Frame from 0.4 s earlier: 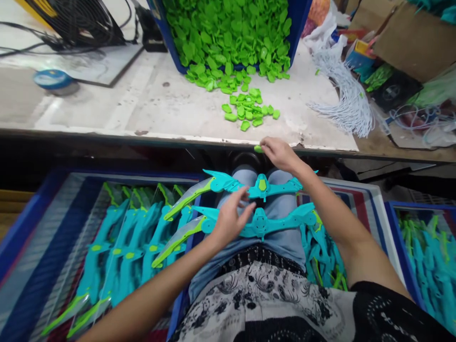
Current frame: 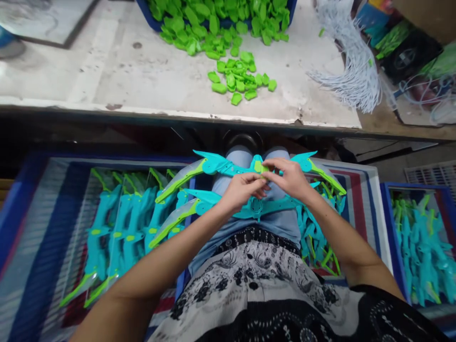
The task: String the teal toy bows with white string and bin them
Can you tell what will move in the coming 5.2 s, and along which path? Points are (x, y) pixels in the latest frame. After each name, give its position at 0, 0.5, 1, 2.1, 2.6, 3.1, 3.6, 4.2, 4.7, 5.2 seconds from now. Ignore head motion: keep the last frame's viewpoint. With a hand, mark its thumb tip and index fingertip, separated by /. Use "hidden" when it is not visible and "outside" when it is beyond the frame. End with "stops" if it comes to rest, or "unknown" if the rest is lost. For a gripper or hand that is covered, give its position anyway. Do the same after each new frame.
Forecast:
teal toy bow with green tips: (255, 206) (257, 211) (254, 210) (244, 198) (249, 199) (246, 199) (254, 198) (258, 196) stops
small green plastic cap: (259, 168) (262, 196) (255, 207) (245, 200) (245, 200) (245, 199) hidden hidden (245, 195) (245, 195)
white string: hidden hidden hidden hidden hidden hidden (368, 138) (362, 138) (366, 154) (353, 167)
left hand: (269, 182)/(266, 186) (257, 196)/(257, 201) (255, 205)/(260, 200) (251, 194)/(250, 190) (265, 179)/(264, 168) (261, 171)/(260, 159) (272, 171)/(270, 160) (298, 176)/(295, 172) (317, 220)/(318, 218) (325, 221)/(327, 224)
right hand: (262, 173)/(260, 168) (258, 207)/(253, 192) (251, 213)/(251, 200) (242, 206)/(244, 186) (353, 96)/(354, 103) unknown

